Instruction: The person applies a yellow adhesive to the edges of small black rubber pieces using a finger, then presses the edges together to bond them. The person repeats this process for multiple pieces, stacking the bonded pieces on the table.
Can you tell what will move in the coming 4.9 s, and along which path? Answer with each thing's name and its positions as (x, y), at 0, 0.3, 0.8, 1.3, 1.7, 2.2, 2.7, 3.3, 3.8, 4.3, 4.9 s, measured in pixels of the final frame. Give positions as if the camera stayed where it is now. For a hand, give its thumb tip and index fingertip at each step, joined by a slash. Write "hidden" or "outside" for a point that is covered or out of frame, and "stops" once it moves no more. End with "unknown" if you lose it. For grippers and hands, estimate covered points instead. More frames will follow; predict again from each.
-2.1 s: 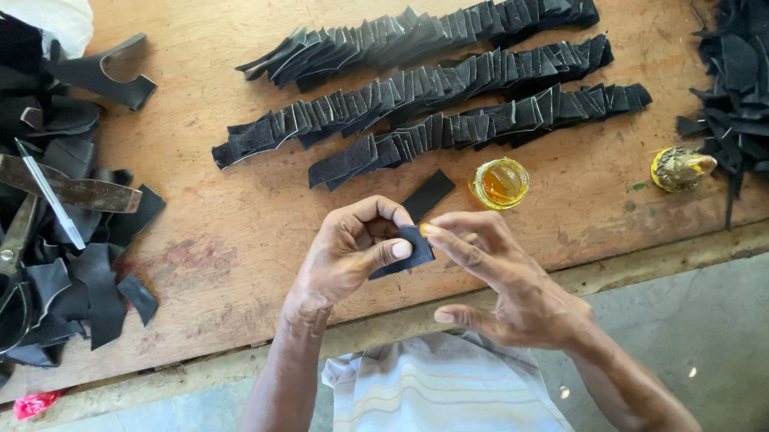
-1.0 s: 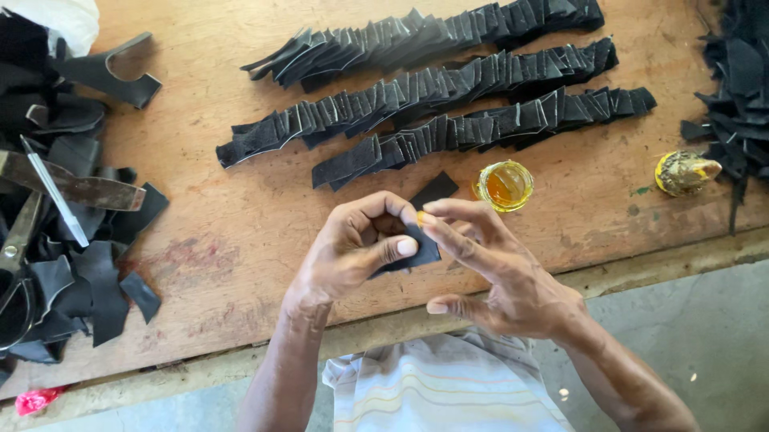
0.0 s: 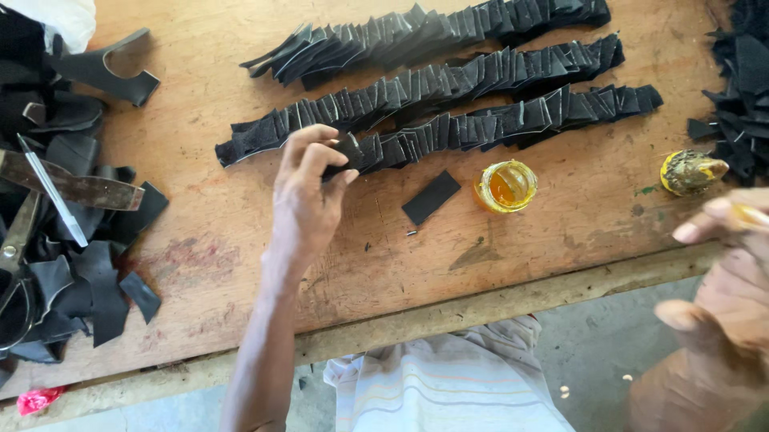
small black rectangular rubber piece: (341, 156) (331, 169) (331, 169) (331, 169) (331, 169) (331, 169) (331, 169) (331, 169) (331, 169) hidden hidden
small black rectangular rubber piece: (430, 197) (430, 197) (427, 222) (384, 270) (414, 260) (411, 259) (410, 257) (400, 245) (347, 209) (337, 176) (326, 176)
jar of yellow adhesive: (506, 187) (506, 187) (506, 187) (477, 184) (466, 184) (465, 184) (465, 184) (465, 184) (465, 184) (465, 184) (477, 205)
left hand: (358, 167)/(344, 158) (398, 197)/(382, 187) (425, 242)/(416, 229) (392, 270)/(392, 267) (426, 271)/(431, 256) (413, 255)/(423, 251) (410, 251)/(420, 249) (404, 241)/(414, 239) (346, 212)/(359, 201) (365, 194)/(345, 169) (491, 233)/(461, 182)
right hand: (645, 314)/(671, 230) (541, 271)/(553, 206) (500, 237)/(498, 193) (467, 219)/(482, 183) (478, 234)/(484, 190) (457, 322)/(451, 250) (440, 304)/(435, 246) (431, 314)/(429, 253) (452, 326)/(443, 280) (512, 303)/(529, 254) (653, 197)/(747, 131)

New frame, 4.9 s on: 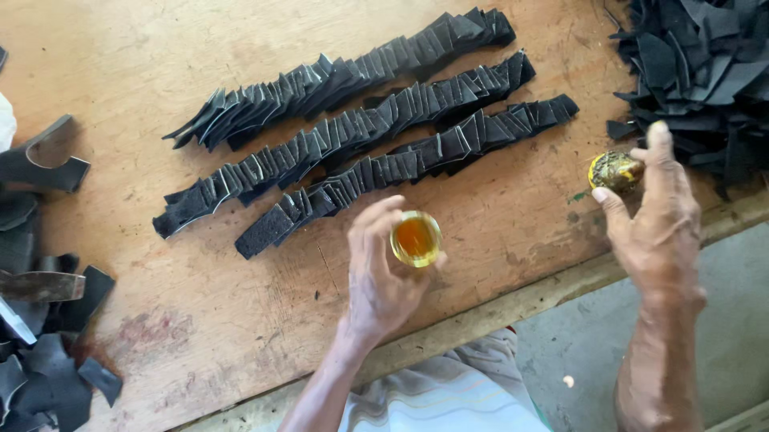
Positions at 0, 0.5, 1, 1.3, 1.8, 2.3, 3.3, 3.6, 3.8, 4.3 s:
jar of yellow adhesive: (415, 239) (419, 272) (389, 292) (374, 280) (381, 261) (370, 266) (357, 274) (351, 279) (360, 278) (365, 298)
glue-crusted yellow conical lid: (615, 172) (451, 247) (418, 279) (415, 259) (412, 247) (407, 251) (394, 257) (384, 263) (391, 256) (390, 270)
left hand: (445, 255)/(404, 211) (448, 297)/(446, 244) (420, 315)/(428, 247) (413, 283)/(400, 237) (369, 241)/(370, 237) (378, 255)/(376, 232) (332, 285)/(329, 288) (355, 333)/(304, 279) (406, 286)/(366, 236) (402, 311)/(396, 241)
right hand: (597, 193)/(666, 122) (475, 270)/(470, 198) (455, 296)/(426, 211) (428, 261)/(434, 179) (420, 247)/(450, 173) (418, 253)/(443, 169) (412, 269)/(422, 191) (401, 278)/(408, 201) (406, 264)/(413, 183) (428, 276)/(406, 182)

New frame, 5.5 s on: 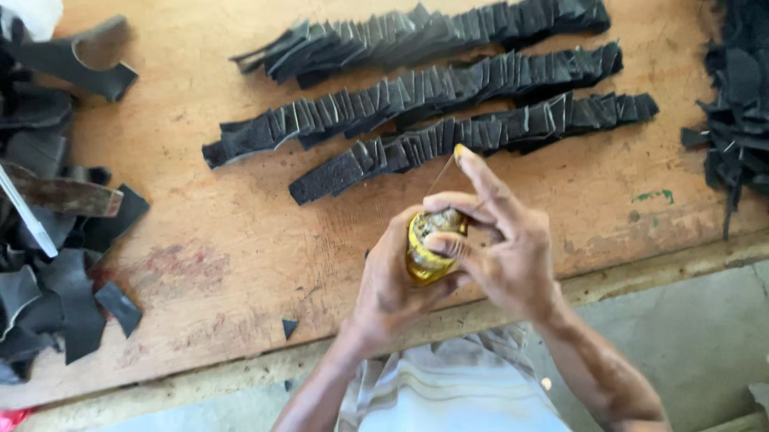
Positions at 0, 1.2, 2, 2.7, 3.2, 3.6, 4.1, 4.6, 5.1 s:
jar of yellow adhesive: (427, 258) (422, 282) (409, 251) (411, 257) (410, 294) (407, 247) (408, 264) (414, 277) (411, 278)
glue-crusted yellow conical lid: (439, 233) (440, 269) (413, 232) (428, 246) (441, 295) (416, 225) (418, 245) (418, 266) (415, 270)
left hand: (455, 283)/(432, 212) (444, 314)/(460, 241) (447, 264)/(421, 211) (427, 273)/(425, 224) (432, 315)/(450, 254) (421, 253)/(405, 203) (450, 291)/(430, 225) (443, 308)/(436, 240) (436, 309)/(429, 244)
right hand: (438, 248)/(469, 159) (447, 279)/(468, 178) (429, 268)/(431, 209) (463, 275)/(447, 264) (515, 347)/(475, 300) (429, 264)/(433, 204) (436, 281)/(429, 259) (440, 307)/(447, 273) (437, 315)/(449, 276)

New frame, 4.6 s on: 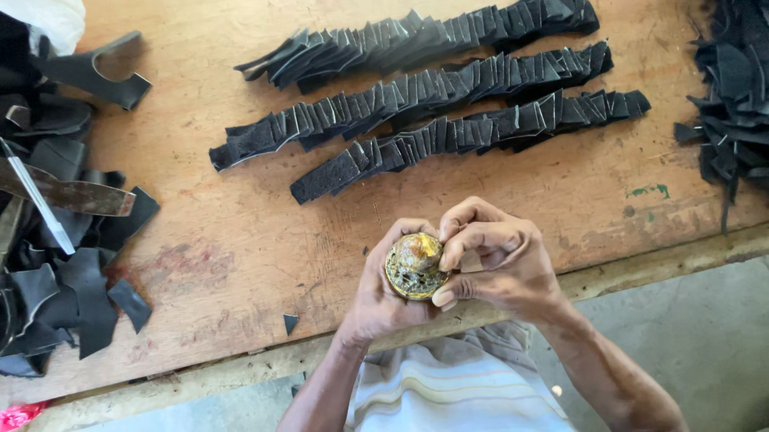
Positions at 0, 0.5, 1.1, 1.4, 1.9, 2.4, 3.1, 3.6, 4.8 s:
jar of yellow adhesive: (413, 274) (411, 275) (400, 264) (425, 291) (411, 262) (341, 254) (245, 226) (366, 276) (668, 60)
glue-crusted yellow conical lid: (417, 263) (414, 267) (399, 253) (431, 284) (412, 252) (339, 246) (234, 218) (366, 268) (700, 40)
left hand: (442, 304)/(435, 238) (435, 306)/(428, 242) (429, 285)/(412, 222) (453, 322)/(445, 253) (452, 269)/(413, 224) (380, 245)/(329, 217) (281, 228)/(225, 204) (360, 278)/(340, 237) (501, 262)/(504, 230)
right hand: (439, 303)/(445, 269) (435, 310)/(446, 271) (415, 326)/(414, 242) (446, 344)/(405, 248) (424, 280)/(426, 225) (386, 313)/(396, 268) (359, 368)/(311, 342) (380, 319)/(409, 219) (630, 72)/(767, 2)

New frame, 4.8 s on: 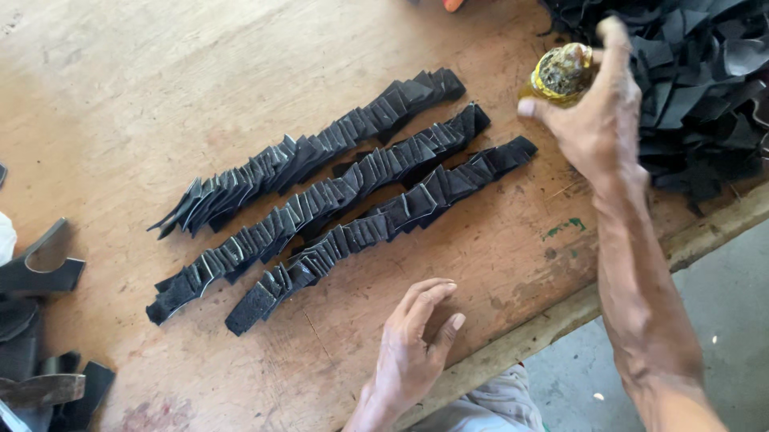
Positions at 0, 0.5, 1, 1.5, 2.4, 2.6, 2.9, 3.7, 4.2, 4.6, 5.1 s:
left hand: (457, 321)/(450, 290) (447, 290)/(418, 230) (437, 292)/(420, 261) (413, 272)/(424, 257) (428, 287)/(426, 258) (407, 265)/(433, 278) (409, 284)/(412, 258) (404, 268)/(422, 275) (413, 284)/(423, 286) (378, 283)/(417, 296) (396, 285)/(417, 277)
right hand: (525, 102)/(616, 19) (534, 330)/(433, 243) (539, 312)/(420, 248) (505, 298)/(397, 243) (489, 320)/(403, 246) (463, 350)/(403, 257) (487, 326)/(406, 255) (456, 357)/(403, 274) (471, 352)/(410, 280) (410, 341)/(400, 298) (425, 313)/(387, 293)

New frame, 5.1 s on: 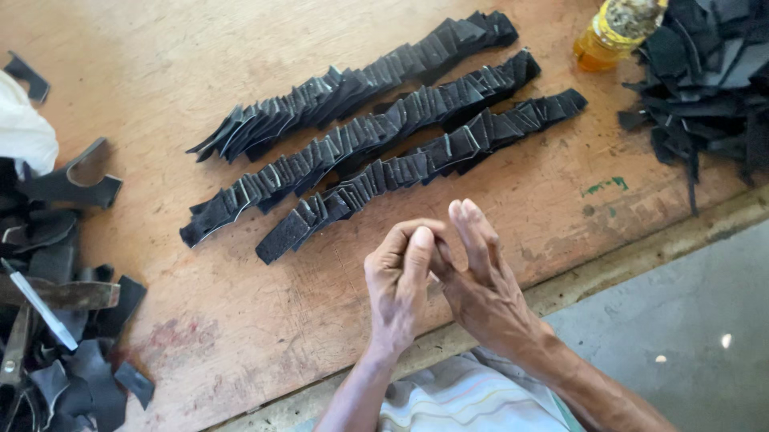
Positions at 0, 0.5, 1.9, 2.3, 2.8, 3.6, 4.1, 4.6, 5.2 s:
left hand: (426, 232)/(445, 230) (448, 265)/(458, 237) (422, 229)/(419, 227) (452, 263)/(437, 280) (457, 259)/(444, 259) (487, 302)/(504, 292) (452, 266)/(470, 275) (477, 297)/(468, 290) (469, 138)/(449, 144)
right hand: (446, 269)/(415, 239) (528, 285)/(453, 273) (483, 319)/(436, 237) (528, 256)/(518, 252) (506, 244)/(500, 258) (510, 256)/(505, 249) (517, 252)/(516, 236) (503, 275)/(515, 262) (519, 40)/outside

